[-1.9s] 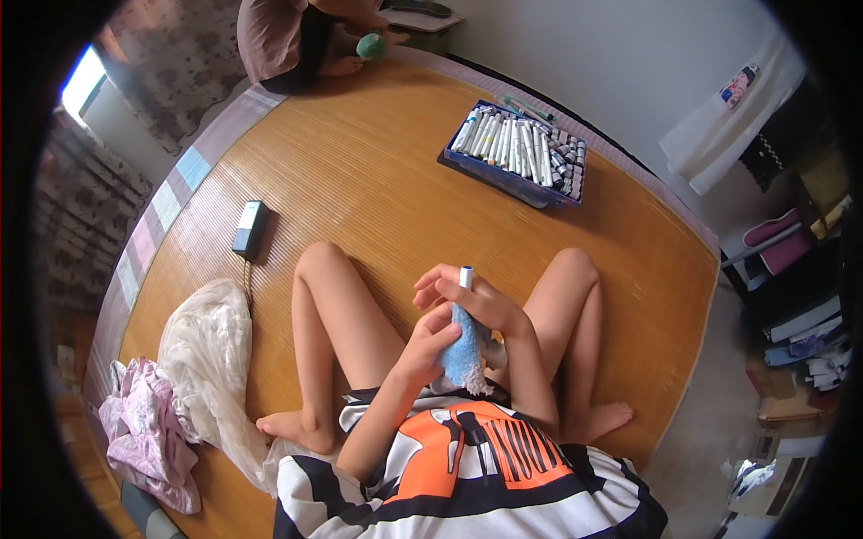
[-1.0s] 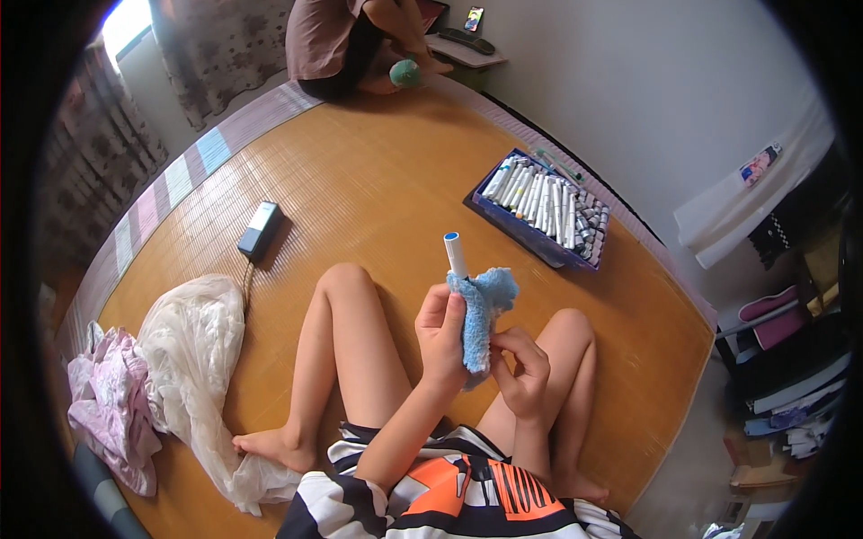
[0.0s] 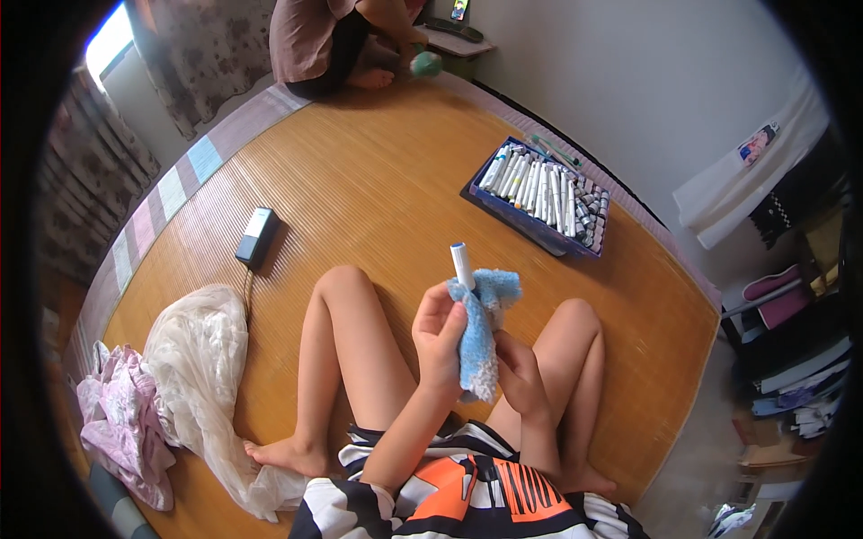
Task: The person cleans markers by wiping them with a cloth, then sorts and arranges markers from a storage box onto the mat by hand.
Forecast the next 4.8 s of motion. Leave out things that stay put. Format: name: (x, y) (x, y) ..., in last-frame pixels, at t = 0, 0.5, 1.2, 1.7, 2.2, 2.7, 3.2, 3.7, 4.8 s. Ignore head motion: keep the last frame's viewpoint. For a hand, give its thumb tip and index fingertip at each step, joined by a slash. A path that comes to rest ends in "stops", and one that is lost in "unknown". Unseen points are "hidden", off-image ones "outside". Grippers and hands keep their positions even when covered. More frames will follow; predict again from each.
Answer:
blue and white cloth: (480, 327) (486, 320) (512, 327) (476, 325) (511, 347) (432, 339) (484, 339) (473, 353) (478, 353)
white marker with dark blue band: (469, 294) (471, 294) (501, 295) (496, 307) (491, 318) (430, 327) (472, 313) (466, 325) (465, 333)
left hand: (458, 299)/(461, 289) (473, 299)/(470, 280) (499, 312)/(501, 290) (445, 300)/(459, 286) (491, 327)/(496, 316) (412, 311)/(423, 295) (464, 312)/(479, 309) (452, 326)/(464, 313) (461, 344)/(468, 315)
right hand: (481, 355)/(477, 344) (488, 350)/(490, 333) (520, 344)/(510, 326) (493, 375)/(497, 360) (512, 358)/(506, 344) (454, 366)/(455, 356) (491, 357)/(483, 345) (481, 369)/(467, 364) (494, 366)/(499, 352)

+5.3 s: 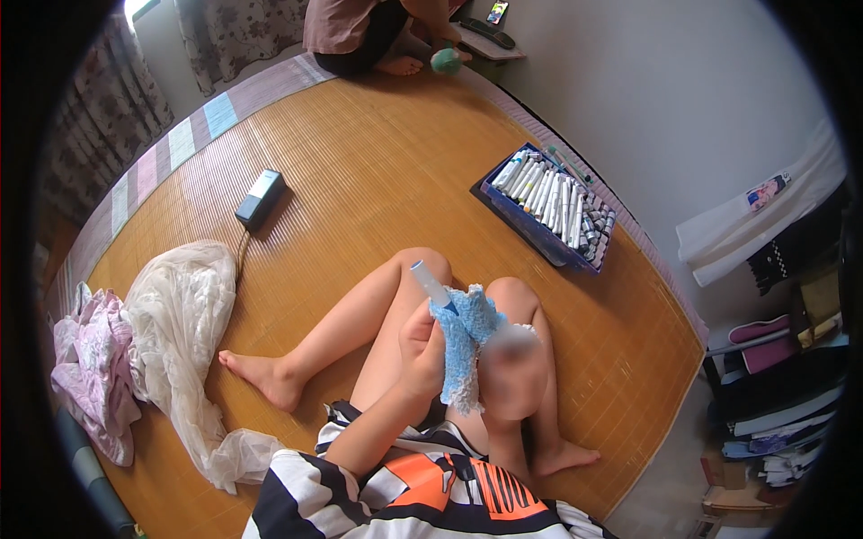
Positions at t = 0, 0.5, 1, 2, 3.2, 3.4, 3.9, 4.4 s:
blue and white cloth: (464, 345) (461, 345) (460, 343) (462, 316) (499, 378) (486, 346) (481, 332) (486, 326)
white marker with dark blue band: (456, 317) (448, 321) (446, 314) (476, 314) (465, 363) (467, 329) (468, 305) (477, 313)
left hand: (439, 318)/(459, 302) (437, 324)/(455, 303) (440, 319)/(460, 305) (446, 299)/(463, 286) (467, 382)/(480, 345) (462, 332)/(475, 313) (460, 297)/(481, 291) (462, 288)/(480, 287)
right hand: (472, 353)/(484, 348) (492, 360)/(487, 347) (467, 365)/(485, 349) (485, 358)/(498, 350) (488, 390)/(486, 355) (486, 371)/(484, 337) (475, 360)/(484, 342) (471, 360)/(482, 356)

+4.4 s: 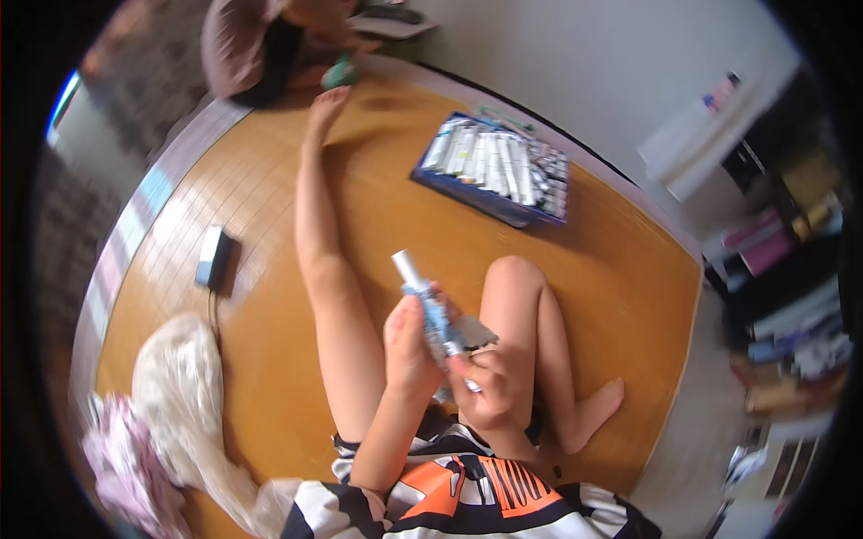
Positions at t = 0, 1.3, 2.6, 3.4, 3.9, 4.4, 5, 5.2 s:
blue and white cloth: (448, 330) (512, 317) (455, 333) (450, 327) stops
white marker with dark blue band: (436, 318) (504, 300) (469, 308) (459, 294) (453, 299) (462, 286) stops
left hand: (407, 300)/(431, 289) (495, 276)/(513, 275) (466, 291)/(474, 293) (456, 286)/(465, 285) (445, 283)/(456, 283) (452, 289)/(445, 275) (449, 288)/(453, 286) (449, 288)/(450, 284)
right hand: (447, 365)/(454, 361) (498, 359)/(509, 343) (471, 327)/(471, 334) (455, 318)/(464, 324) (460, 312)/(460, 320) (476, 303)/(467, 313) (461, 309)/(463, 314) (456, 315)/(463, 315)

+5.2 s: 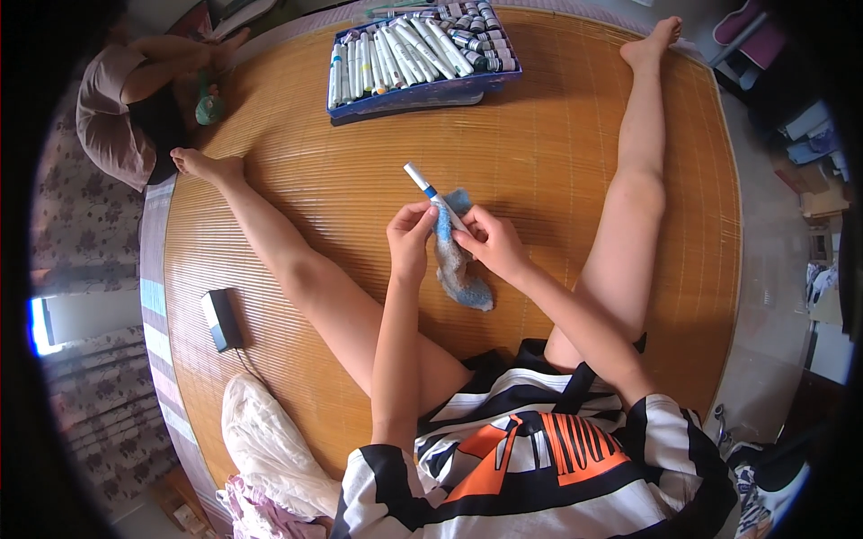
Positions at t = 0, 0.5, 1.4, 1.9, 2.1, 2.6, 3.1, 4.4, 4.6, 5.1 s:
blue and white cloth: (456, 256) (458, 257) (470, 267) (478, 270) (479, 271) (491, 260) (484, 268) (474, 268) (479, 271) (469, 273)
white marker with dark blue band: (440, 202) (430, 200) (469, 215) (495, 190) (512, 189) (529, 181) (522, 189) (521, 188) (523, 192) (509, 198)
left hand: (433, 209)/(434, 204) (446, 214)/(438, 200) (470, 221)/(475, 202) (486, 227)/(487, 205) (493, 233)/(490, 208) (477, 225)/(471, 225) (493, 231)/(488, 224) (491, 222)/(484, 215) (497, 228)/(487, 219) (465, 217)/(469, 218)
right hand: (456, 234)/(465, 230) (469, 228)/(467, 214) (474, 190)/(472, 173) (491, 178)/(500, 158) (503, 167)/(520, 157) (517, 163)/(516, 147) (529, 162)/(533, 155) (530, 164)/(534, 171) (526, 164)/(533, 173) (520, 180)/(515, 178)

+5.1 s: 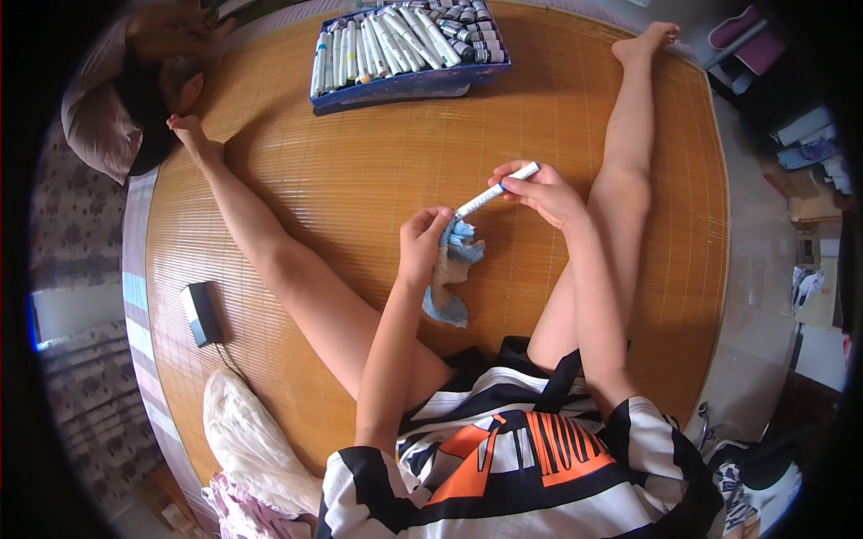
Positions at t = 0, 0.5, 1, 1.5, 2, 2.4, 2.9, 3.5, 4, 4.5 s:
blue and white cloth: (452, 267) (455, 266) (446, 274) (438, 285) (456, 273) stops
white marker with dark blue band: (495, 191) (506, 184) (499, 191) (533, 202) (451, 175) (361, 126) (363, 148) (322, 163) (319, 170) (319, 170)
left hand: (448, 210)/(453, 211) (475, 222)/(464, 213) (466, 228)/(456, 218) (464, 242)/(455, 221) (462, 192)/(474, 201) (360, 129)/(384, 143) (369, 154)/(374, 154) (334, 157)/(325, 160) (341, 140)/(339, 141) (361, 144)/(354, 145)
right hand: (507, 173)/(501, 171) (517, 151)/(518, 174) (522, 148)/(516, 172) (519, 145)/(529, 174) (460, 177)/(461, 160) (476, 202)/(477, 183) (452, 149)/(451, 133) (409, 127)/(404, 116) (347, 81)/(325, 84) (347, 81)/(334, 88)

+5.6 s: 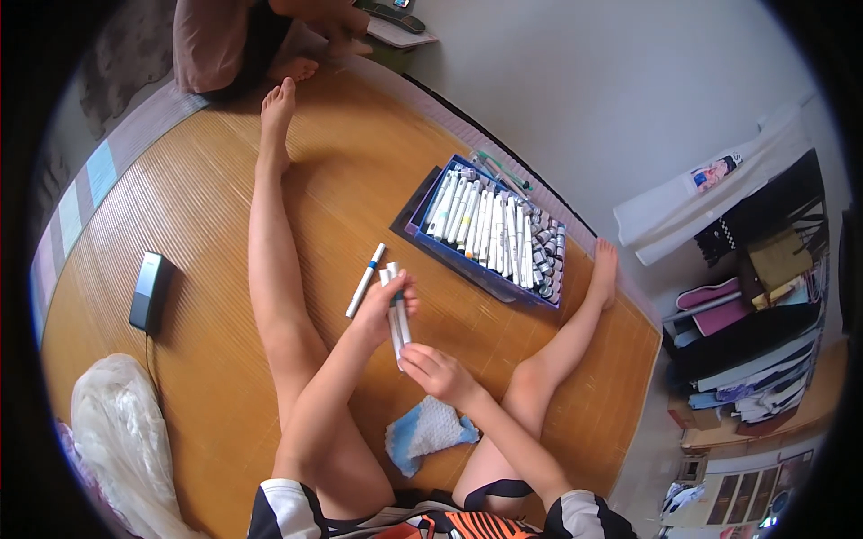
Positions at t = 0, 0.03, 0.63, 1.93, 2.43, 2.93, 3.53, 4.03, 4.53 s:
pair of white markers with teal and blue bands: (396, 314) (391, 311) (383, 300) (405, 333) (450, 335) hidden hidden hidden (483, 314)
white marker with pale blue band: (444, 203) (444, 203) (444, 203) (446, 331) (460, 337) hidden hidden hidden (494, 306)
left hand: (398, 267)/(416, 283) (394, 268)/(404, 281) (378, 255)/(385, 264) (427, 310)/(438, 306) (451, 345)/(460, 333) (467, 367)/(468, 360) (483, 372)/(491, 362) (497, 372)/(505, 368) (491, 329)/(492, 323)
right hand: (417, 371)/(409, 361) (413, 371)/(406, 360) (461, 243)/(445, 229) (459, 313)/(461, 305) (457, 346)/(469, 327) (460, 363)/(474, 354) (479, 348)/(487, 349) (501, 342)/(508, 347) (505, 323)/(509, 311)

